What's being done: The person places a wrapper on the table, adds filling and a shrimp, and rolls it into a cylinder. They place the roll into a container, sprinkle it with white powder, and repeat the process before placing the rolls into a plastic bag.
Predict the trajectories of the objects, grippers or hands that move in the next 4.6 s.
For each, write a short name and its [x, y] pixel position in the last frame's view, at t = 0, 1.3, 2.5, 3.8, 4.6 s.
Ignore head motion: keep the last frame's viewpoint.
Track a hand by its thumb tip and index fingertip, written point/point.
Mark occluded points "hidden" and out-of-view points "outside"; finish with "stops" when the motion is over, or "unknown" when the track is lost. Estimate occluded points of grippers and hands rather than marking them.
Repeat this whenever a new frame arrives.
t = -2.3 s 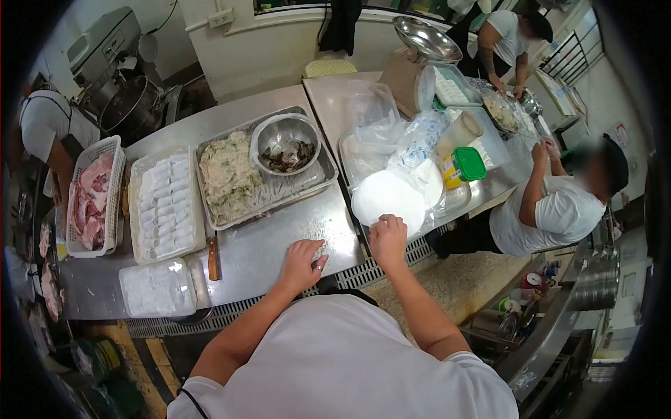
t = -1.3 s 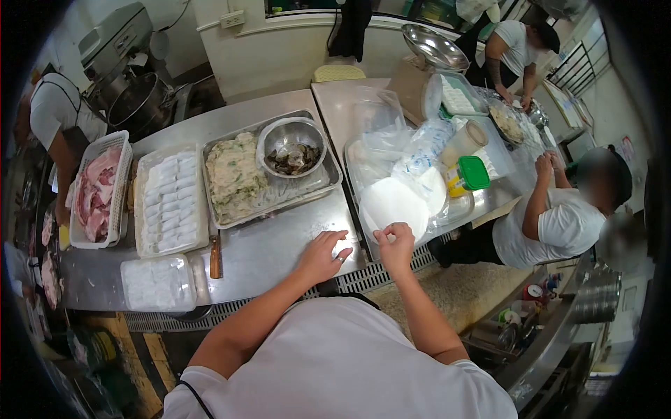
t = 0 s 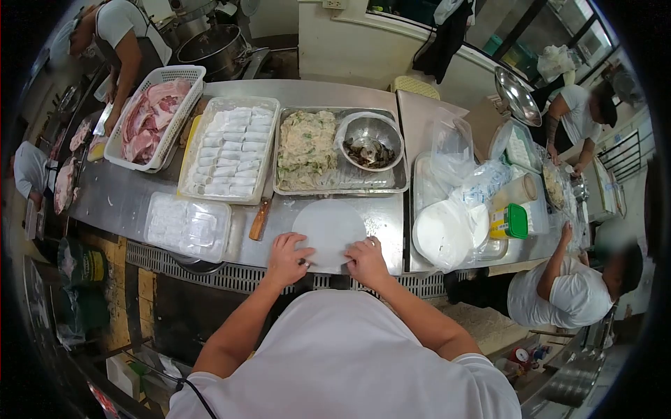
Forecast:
portion of minced filling: hidden hidden [321, 188] [325, 242] [325, 242]
left hand: [307, 261]/[310, 253] [308, 245]/[307, 236] [307, 246]/[305, 238] [302, 247]/[302, 233] [305, 244]/[304, 229]
right hand: [348, 262]/[347, 256] [309, 178]/[302, 173] [316, 182]/[313, 187] [338, 241]/[335, 238] [381, 156]/[382, 151]

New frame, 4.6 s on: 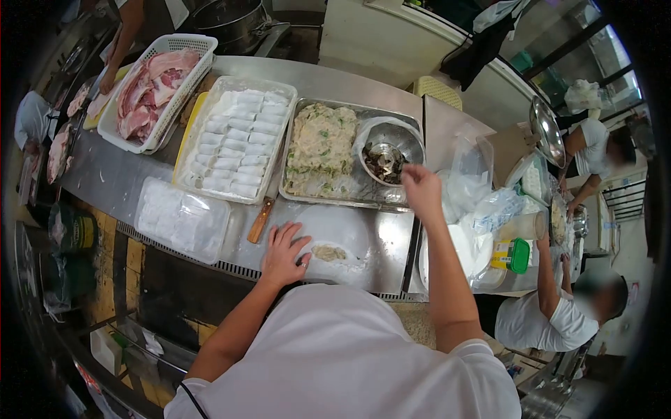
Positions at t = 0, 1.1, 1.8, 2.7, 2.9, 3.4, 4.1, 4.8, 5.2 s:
round white rice paper wrapper: [333, 237] [333, 237] [333, 237] [327, 237] [329, 237] [336, 239] [330, 246] [329, 257] [334, 250]
small dark shrimp: hidden [382, 160] [325, 253] [329, 255] [329, 255] hidden hidden hidden hidden
left hand: [307, 256]/[308, 240] [307, 256]/[307, 240] [306, 257]/[306, 240] [301, 259]/[292, 255] [304, 263]/[295, 263] [324, 273]/[329, 265] [318, 285]/[326, 257] [322, 282]/[328, 274] [326, 262]/[326, 258]
right hand: [404, 175]/[405, 169] [384, 167]/[385, 161] [332, 257]/[331, 253] [347, 265]/[351, 267] [351, 264]/[353, 264] [340, 269]/[342, 265] [339, 280]/[338, 263] [334, 281]/[334, 271] [335, 278]/[334, 268]

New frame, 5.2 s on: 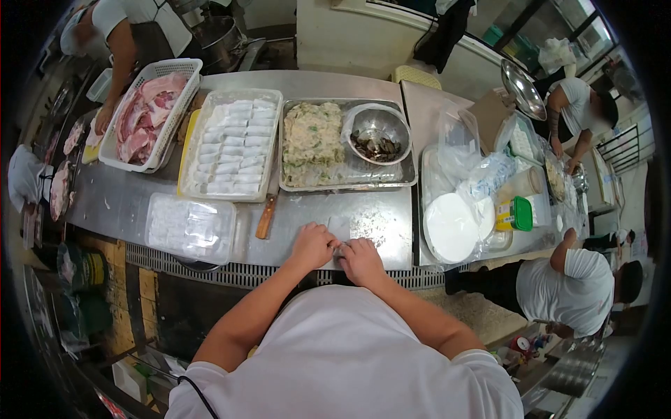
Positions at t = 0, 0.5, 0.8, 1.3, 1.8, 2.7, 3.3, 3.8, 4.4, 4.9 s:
round white rice paper wrapper: [340, 233] [337, 236] [339, 235] [338, 237] [338, 239] [339, 240] [333, 228] [330, 223] [244, 113] [217, 113]
left hand: [334, 246]/[333, 243] [328, 245]/[332, 234] [333, 246]/[337, 232] [332, 248]/[336, 234] [332, 249]/[334, 236] [333, 248]/[335, 235] [330, 233]/[332, 221] [314, 236]/[307, 218] [308, 236]/[300, 220] [306, 234]/[297, 220]
right hand: [345, 259]/[342, 249] [344, 248]/[343, 238] [347, 240]/[346, 225] [345, 203]/[349, 189] [308, 206]/[302, 187] [372, 232]/[349, 213] [343, 233]/[341, 220] [334, 232]/[330, 211] [233, 123]/[236, 111] [213, 117]/[213, 111]

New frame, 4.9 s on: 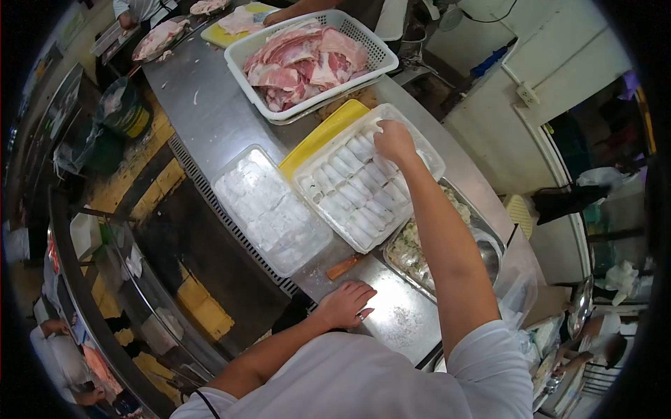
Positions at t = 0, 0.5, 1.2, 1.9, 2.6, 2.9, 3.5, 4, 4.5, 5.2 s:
round white rice paper wrapper: [377, 128] [403, 143] stops
round white rice paper wrapper: [458, 366] [458, 366] [458, 366] [459, 369] [402, 326] [388, 317] [390, 308] [389, 309] [396, 310] [396, 310]
left hand: [372, 309]/[375, 292] [370, 315]/[376, 299] [370, 318]/[377, 304] [392, 369]/[401, 361] [369, 327]/[380, 327] [354, 318]/[366, 316] [356, 321]/[358, 316] [365, 316]/[370, 312] stops
right hand: [378, 135]/[379, 126] [395, 298]/[396, 288] [396, 361]/[401, 352] [434, 383]/[440, 380] [388, 364]/[407, 354] [374, 355]/[392, 340] [386, 342]/[389, 342] [370, 343]/[382, 329] [433, 306]/[444, 289] [414, 268]/[414, 263]

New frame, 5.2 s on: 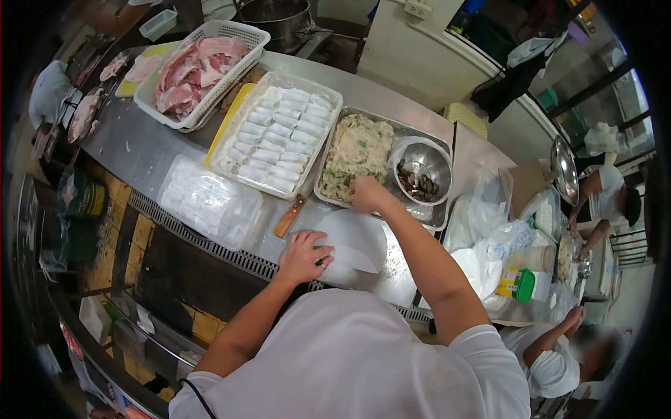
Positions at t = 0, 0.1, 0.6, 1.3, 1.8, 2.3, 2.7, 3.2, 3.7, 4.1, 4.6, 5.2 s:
right hand: [354, 196]/[354, 193] [351, 193]/[350, 189] [348, 198]/[341, 195] [344, 257]/[342, 252] [348, 266]/[349, 260] [362, 262]/[361, 257] [352, 266]/[350, 251] [350, 265]/[348, 262] [379, 201]/[373, 196] [382, 215]/[374, 213] [370, 261]/[364, 257] [444, 175]/[445, 169]

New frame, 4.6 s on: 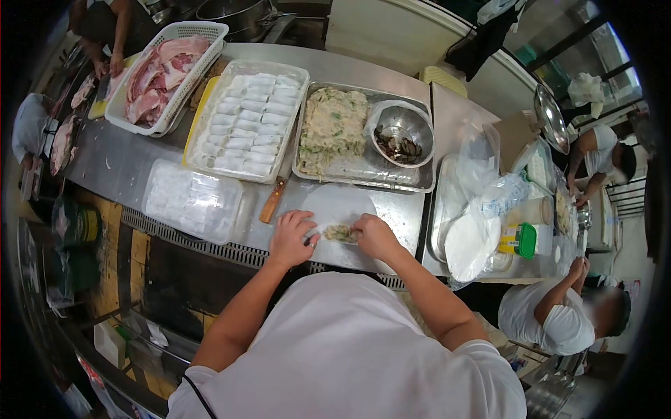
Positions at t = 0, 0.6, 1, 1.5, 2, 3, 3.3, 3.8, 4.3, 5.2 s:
small dark shrimp: hidden hidden hidden [362, 192] [334, 234] [341, 235] [342, 236] [350, 237] [348, 240] hidden
left hand: [315, 237]/[314, 227] [315, 235]/[316, 221] [316, 234]/[315, 219] [315, 235]/[315, 220] [314, 236]/[312, 221] [309, 218]/[302, 201] [313, 218]/[307, 210] [322, 241]/[310, 243] [334, 245]/[327, 245] [340, 255]/[347, 226]
right hand: [361, 233]/[354, 229] [424, 134]/[424, 128] [411, 143]/[409, 142] [364, 199]/[364, 188] [343, 236]/[340, 234] [377, 228]/[387, 210] [370, 231]/[376, 227] [365, 244]/[367, 246] [365, 239]/[367, 240] [352, 248]/[352, 244]

